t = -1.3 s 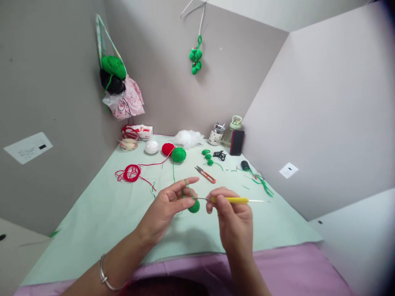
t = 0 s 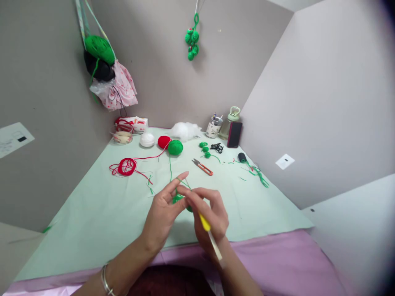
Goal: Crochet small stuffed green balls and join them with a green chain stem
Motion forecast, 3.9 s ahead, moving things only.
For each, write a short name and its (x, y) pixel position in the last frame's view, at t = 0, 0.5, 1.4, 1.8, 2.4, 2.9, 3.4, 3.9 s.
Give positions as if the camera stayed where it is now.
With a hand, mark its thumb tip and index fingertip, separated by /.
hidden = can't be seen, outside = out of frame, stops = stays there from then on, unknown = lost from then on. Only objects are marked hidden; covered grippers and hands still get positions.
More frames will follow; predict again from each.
yellow-handled crochet hook: (205, 223) (222, 201) (219, 187) (216, 193) (177, 176) (170, 186) (170, 178) (199, 172)
small green crocheted ball: (190, 206) (191, 210) (189, 208) (184, 198) (169, 167) (168, 175) (168, 170) (177, 185)
orange thread snips: (203, 168) (203, 168) (203, 168) (203, 168) (200, 165) (187, 171) (188, 175) (190, 180)
loose green yarn strand: (178, 196) (181, 198) (173, 213) (176, 209) (171, 181) (172, 184) (171, 184) hidden
left hand: (194, 194)/(188, 173) (196, 197)/(193, 178) (193, 193)/(193, 180) (194, 186)/(192, 174) (171, 154)/(170, 157) (171, 162)/(171, 168) (170, 158)/(169, 162) (189, 173)/(186, 178)
right hand: (199, 200)/(190, 197) (199, 194)/(191, 193) (210, 183)/(204, 187) (197, 188)/(191, 187) (199, 166)/(198, 167) (185, 174)/(185, 176) (182, 180)/(183, 172) (195, 166)/(186, 159)

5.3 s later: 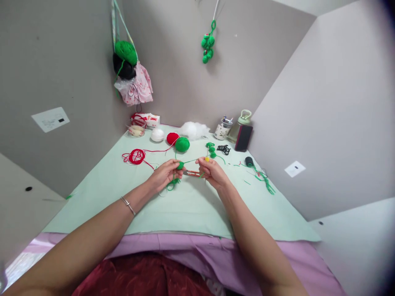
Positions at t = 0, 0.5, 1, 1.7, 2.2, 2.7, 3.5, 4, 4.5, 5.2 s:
yellow-handled crochet hook: (207, 160) (205, 162) (206, 161) (200, 166) (203, 164) (205, 162) (206, 161) (210, 158) (231, 153) (203, 167)
small green crocheted ball: (180, 165) (177, 166) (182, 165) (178, 169) (178, 170) (179, 168) (178, 167) (184, 161) (223, 158) (220, 156)
orange thread snips: (193, 173) (193, 173) (193, 173) (193, 173) (193, 173) (193, 173) (193, 173) (193, 173) (193, 173) (200, 167)
loose green yarn strand: (173, 184) (173, 184) (173, 184) (173, 184) (173, 184) (173, 184) (173, 184) (173, 184) (173, 184) (149, 150)
left hand: (182, 164)/(182, 163) (181, 157)/(182, 169) (181, 165)/(185, 162) (182, 172)/(183, 170) (181, 170)/(183, 169) (181, 165)/(184, 164) (183, 168)/(183, 163) (179, 164)/(179, 159) (165, 151)/(170, 154) (170, 163)/(173, 159)
right hand: (198, 158)/(196, 163) (196, 160)/(195, 164) (198, 159)/(196, 163) (191, 169)/(190, 173) (194, 166)/(191, 170) (197, 161)/(192, 165) (198, 160)/(194, 163) (202, 155)/(197, 157) (219, 148)/(214, 150) (200, 167)/(199, 166)

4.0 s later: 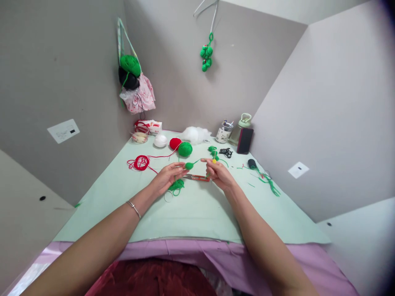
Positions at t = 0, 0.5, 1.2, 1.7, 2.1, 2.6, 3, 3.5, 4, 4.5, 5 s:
yellow-handled crochet hook: (214, 162) (235, 157) (208, 171) (201, 175) (201, 175) (202, 173) (197, 175) (216, 162) (211, 163) (214, 162) (232, 160)
small green crocheted ball: (189, 166) (227, 162) (224, 160) stops
orange thread snips: (198, 178) (198, 178) (204, 171) stops
loose green yarn strand: (177, 186) (177, 186) (155, 156) (157, 158) (157, 159) (170, 168) (185, 179) (207, 161) (198, 166) (195, 164) (183, 163)
left hand: (184, 169)/(184, 165) (170, 156)/(175, 160) (175, 168)/(178, 164) (180, 173)/(172, 160) (174, 165)/(169, 154) (175, 170)/(174, 164) (185, 169)/(185, 166) (153, 151)/(150, 150) (179, 163)/(178, 162) (158, 151)/(158, 155) (127, 147)/(129, 146)
right hand: (207, 159)/(201, 162) (223, 152)/(218, 154) (204, 171)/(203, 170) (199, 176)/(196, 175) (199, 176)/(195, 175) (198, 174)/(195, 175) (186, 178)/(186, 178) (210, 156)/(214, 164) (204, 162)/(203, 164) (206, 160)/(207, 164) (225, 151)/(227, 157)

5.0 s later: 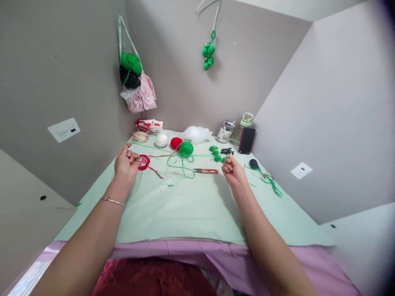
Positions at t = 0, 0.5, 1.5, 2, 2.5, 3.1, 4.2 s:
yellow-handled crochet hook: (234, 160) (224, 164) (197, 166) (203, 164) (194, 171) (200, 166) (196, 173)
loose green yarn strand: (184, 163) (185, 172) (187, 173) (188, 175) (185, 177) (187, 176) (172, 165)
left hand: (128, 146)/(130, 146) (140, 143)/(141, 146) (179, 164)/(178, 160) (186, 171)/(184, 166) (186, 170)/(184, 167) (187, 172)/(185, 166) (162, 154)/(161, 149)
right hand: (227, 151)/(229, 157) (224, 153)/(224, 164) (186, 167)/(185, 168) (192, 163)/(193, 165) (184, 173)/(185, 174) (188, 167)/(190, 170) (186, 178)/(190, 181)

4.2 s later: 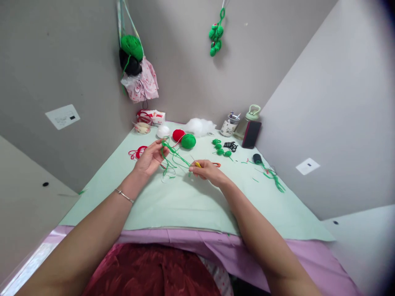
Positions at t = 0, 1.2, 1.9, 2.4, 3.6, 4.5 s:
yellow-handled crochet hook: (198, 165) (212, 161) (191, 165) (216, 151) (227, 149) (233, 149)
loose green yarn strand: (173, 157) (169, 151) (158, 163) (157, 155) (174, 168) (173, 172)
left hand: (164, 145)/(162, 140) (157, 142)/(155, 138) (163, 139)/(159, 137) (154, 134)/(148, 133) (184, 163)/(181, 159) (186, 163)/(183, 162)
right hand: (188, 170)/(192, 173) (208, 151)/(206, 158) (183, 169)/(180, 165) (206, 148)/(203, 149) (218, 144)/(218, 148) (223, 144)/(220, 147)

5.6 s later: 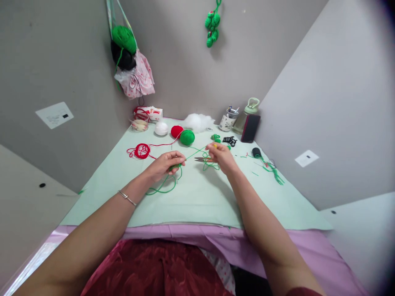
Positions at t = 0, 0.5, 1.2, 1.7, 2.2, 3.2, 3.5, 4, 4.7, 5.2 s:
yellow-handled crochet hook: (215, 146) (197, 159) (220, 147) (205, 153) (202, 157) (205, 157) (220, 150) (258, 142) (209, 156) (215, 152)
loose green yarn strand: (184, 164) (183, 168) (189, 161) (187, 163) (181, 165) (184, 157) (197, 163) (202, 160) (196, 159) (198, 159)
left hand: (186, 159)/(184, 161) (187, 160)/(185, 162) (187, 159)/(184, 161) (186, 160)/(185, 161) (182, 155)/(187, 158) (174, 148)/(172, 147) (173, 147)/(172, 144) (177, 151)/(176, 155) (196, 155)/(199, 158) (194, 168)/(191, 173)
right hand: (206, 145)/(206, 151) (189, 161)/(191, 162) (209, 143)/(208, 148) (195, 154)/(197, 160) (189, 157)/(195, 164) (195, 157)/(195, 164) (208, 150)/(203, 158) (267, 128)/(260, 137) (198, 157)/(196, 162) (202, 151)/(200, 150)

